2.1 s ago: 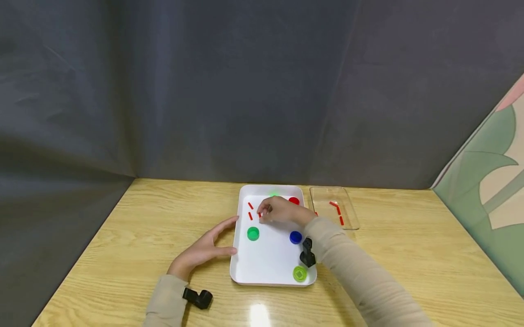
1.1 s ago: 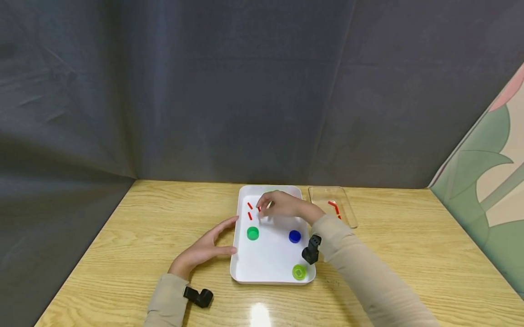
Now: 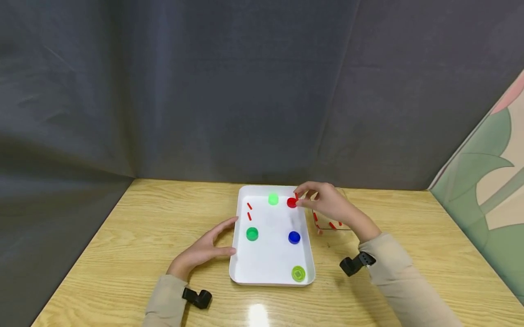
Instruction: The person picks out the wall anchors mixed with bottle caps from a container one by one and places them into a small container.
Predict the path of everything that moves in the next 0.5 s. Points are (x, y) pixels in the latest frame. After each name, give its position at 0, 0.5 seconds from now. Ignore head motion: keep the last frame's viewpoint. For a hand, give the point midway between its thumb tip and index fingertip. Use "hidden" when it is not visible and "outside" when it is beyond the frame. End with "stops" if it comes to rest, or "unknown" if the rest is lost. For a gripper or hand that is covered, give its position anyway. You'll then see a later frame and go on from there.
red wall anchor: (296, 196) (316, 198)
right hand: (302, 201) (321, 201)

